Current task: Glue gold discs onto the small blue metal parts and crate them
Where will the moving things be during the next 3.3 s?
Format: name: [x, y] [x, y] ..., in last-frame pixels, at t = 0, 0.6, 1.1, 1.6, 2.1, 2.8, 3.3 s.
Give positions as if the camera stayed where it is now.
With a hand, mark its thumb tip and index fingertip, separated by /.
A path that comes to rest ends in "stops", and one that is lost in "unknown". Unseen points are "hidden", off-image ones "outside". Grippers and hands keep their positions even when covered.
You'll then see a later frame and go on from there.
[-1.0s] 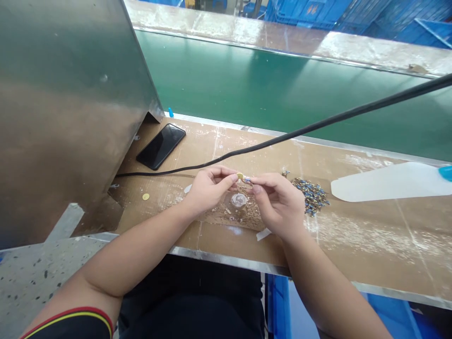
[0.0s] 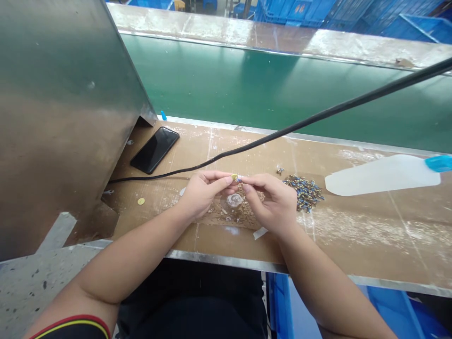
small gold disc: [234, 177] [234, 178] [248, 171] [348, 234] hidden hidden hidden
small blue metal part: [239, 180] [238, 181] [252, 172] [358, 240] hidden hidden hidden
left hand: [239, 179]/[236, 179] [240, 183]/[237, 179] [234, 182]/[236, 180] [239, 185]/[235, 182] [241, 189]/[233, 173] [246, 186]/[238, 175] [240, 183]/[233, 175]
right hand: [247, 185]/[239, 183] [244, 185]/[236, 182] [253, 176]/[251, 174] [372, 243]/[364, 238] [360, 281]/[362, 287] [344, 266]/[350, 266] [411, 289]/[395, 282]

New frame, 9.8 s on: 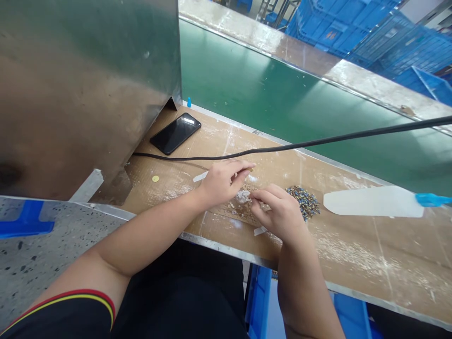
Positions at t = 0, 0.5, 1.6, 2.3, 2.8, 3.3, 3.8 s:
small gold disc: [252, 169] [251, 169] [253, 174] [256, 175] [257, 175] [260, 174] [262, 174]
small blue metal part: [251, 197] [250, 196] [268, 179] [262, 178] [261, 180] [265, 179] [265, 178]
left hand: [248, 171]/[255, 169] [247, 173]/[254, 167] [258, 170]/[249, 172] [262, 177]/[253, 173] [262, 179]/[257, 173] [270, 178]/[259, 175] [270, 175]/[259, 177]
right hand: [255, 198]/[248, 202] [257, 197]/[250, 200] [274, 187]/[270, 181] [268, 186]/[263, 181] stops

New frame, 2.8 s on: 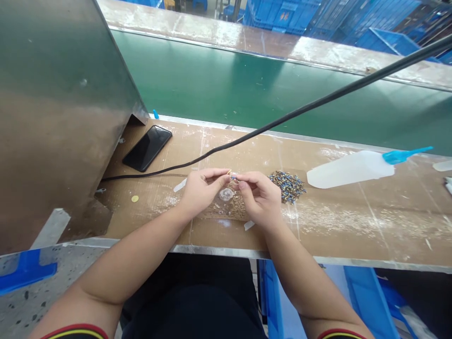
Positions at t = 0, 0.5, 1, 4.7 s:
right hand: [241, 182]/[235, 178] [243, 182]/[236, 179] [243, 180]/[236, 177] [387, 274]/[394, 268]

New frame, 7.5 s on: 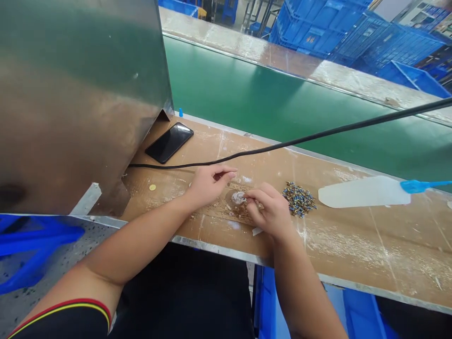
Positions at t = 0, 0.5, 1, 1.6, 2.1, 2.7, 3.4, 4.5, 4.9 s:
small gold disc: hidden hidden hidden [239, 174] [243, 175] [242, 175] [244, 179] [245, 179] [242, 183]
small blue metal part: [244, 197] [241, 197] [242, 199] [244, 179] [244, 178] [246, 178] [249, 180] [249, 180] [247, 185]
left hand: [234, 174]/[237, 171] [233, 173]/[237, 172] [237, 175]/[236, 175] [241, 174]/[238, 175] [247, 176]/[243, 175] [249, 177]/[245, 176] [249, 181]/[248, 179] [248, 181]/[246, 176] [248, 191]/[248, 180]
right hand: [250, 197]/[243, 201] [246, 197]/[240, 203] [246, 198]/[239, 202] [249, 188]/[243, 181] [249, 185]/[244, 180] [250, 185]/[246, 180] [254, 185]/[251, 184] [253, 188]/[248, 182] [254, 190]/[247, 185]

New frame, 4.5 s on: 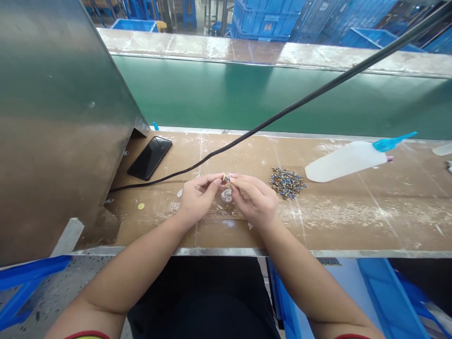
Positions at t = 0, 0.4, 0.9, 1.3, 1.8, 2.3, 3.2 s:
small gold disc: [224, 178] [222, 183] [222, 182] [221, 182] [281, 197] [369, 267] hidden
small blue metal part: [227, 179] [227, 184] [227, 183] [227, 182] [286, 198] [372, 271] hidden
left hand: [226, 180]/[226, 175] [229, 189]/[228, 178] [228, 188]/[228, 179] [227, 188]/[225, 178] [231, 194]/[232, 187] [235, 186]/[228, 176] [228, 180]/[223, 176]
right hand: [233, 185]/[226, 181] [235, 187]/[226, 184] [237, 187]/[228, 185] [234, 187]/[234, 176] [301, 204]/[293, 199] [365, 261]/[366, 268] [350, 247]/[354, 251]

